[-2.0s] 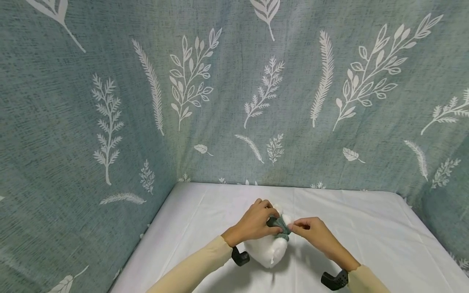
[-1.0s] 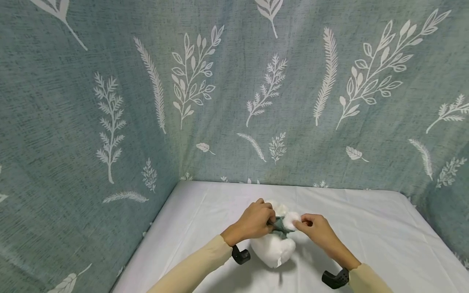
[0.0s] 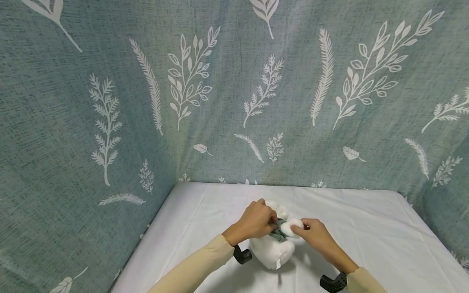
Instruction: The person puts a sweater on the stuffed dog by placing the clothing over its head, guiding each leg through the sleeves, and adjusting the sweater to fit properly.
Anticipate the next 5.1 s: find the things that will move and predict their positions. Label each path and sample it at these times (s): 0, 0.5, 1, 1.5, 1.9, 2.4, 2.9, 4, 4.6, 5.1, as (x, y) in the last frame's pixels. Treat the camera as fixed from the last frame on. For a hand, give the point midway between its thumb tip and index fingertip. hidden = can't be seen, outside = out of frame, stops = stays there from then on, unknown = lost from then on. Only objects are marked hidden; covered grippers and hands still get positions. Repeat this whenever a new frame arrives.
white stuffed dog: (276, 243) (279, 242) (282, 239) (285, 239) (284, 238) (283, 239) stops
small green sweater: (278, 230) (285, 229) (283, 222) (283, 222) (283, 220) (284, 219) (282, 220) (282, 223) (282, 223) (285, 226)
left hand: (269, 224) (277, 219) (267, 219) (261, 224) (268, 227) (270, 224) (270, 223) (268, 222) (263, 225) (261, 219)
right hand: (287, 228) (293, 234) (305, 242) (305, 231) (291, 229) (281, 229) (277, 229) (278, 227) (277, 228) (288, 237)

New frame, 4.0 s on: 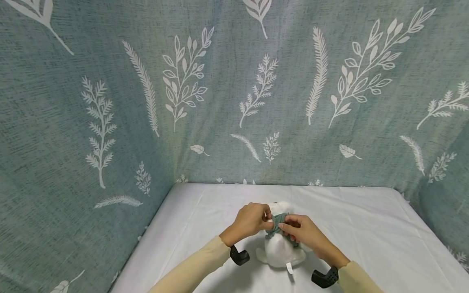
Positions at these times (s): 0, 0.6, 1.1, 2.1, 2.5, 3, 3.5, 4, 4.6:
white stuffed dog: (279, 239) (279, 240) (277, 240) (274, 240) (271, 237) (269, 238) stops
small green sweater: (279, 222) (279, 222) (282, 225) (277, 225) (275, 226) (272, 219) (271, 225) (271, 222) (268, 220)
left hand: (265, 221) (260, 225) (257, 219) (253, 218) (251, 215) (253, 219) (255, 219) (258, 219) (254, 223)
right hand: (275, 226) (274, 227) (285, 236) (280, 230) (282, 232) (266, 226) (277, 231) (269, 226) (261, 227)

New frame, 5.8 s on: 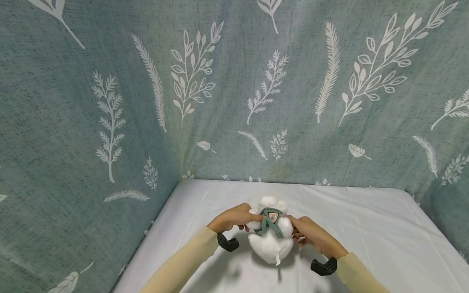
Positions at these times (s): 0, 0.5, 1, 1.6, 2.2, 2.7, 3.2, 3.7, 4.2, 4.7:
white stuffed dog: (271, 234) (279, 212) (278, 213) (279, 216) (279, 218) (279, 219) (279, 219) (280, 220) stops
small green sweater: (270, 222) (279, 220) (280, 226) (280, 231) stops
left hand: (251, 218) (265, 215) (263, 221) (266, 222) (266, 222) (266, 223) (256, 203) (281, 200) (288, 212) (283, 213)
right hand: (278, 222) (281, 217) (282, 222) (284, 223) (284, 224) (284, 225) (290, 225) (295, 224) (295, 227) (296, 228)

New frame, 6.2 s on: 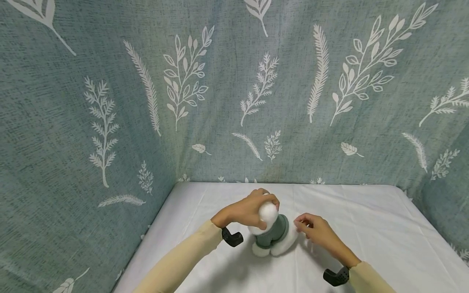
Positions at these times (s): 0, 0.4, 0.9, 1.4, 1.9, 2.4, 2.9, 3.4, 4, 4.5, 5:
right hand: (287, 221) (279, 222) (288, 227) (281, 221) (289, 225) (278, 220) (283, 224) (289, 232) (289, 235) (292, 246) (289, 236)

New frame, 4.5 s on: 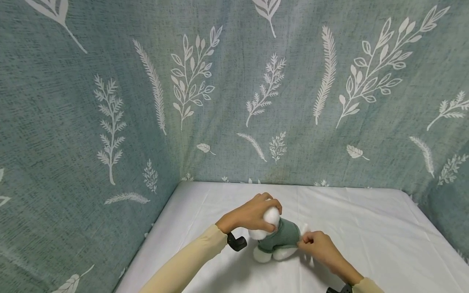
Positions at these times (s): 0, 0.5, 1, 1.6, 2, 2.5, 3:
white stuffed dog: (274, 233) (274, 233) (272, 231) (271, 229) (272, 229) (276, 223) (285, 215)
left hand: (272, 220) (270, 220) (273, 211) (255, 208) (258, 218) (260, 217) (269, 220)
right hand: (296, 248) (293, 237) (290, 225) (281, 243) (270, 246) (274, 234) (286, 219)

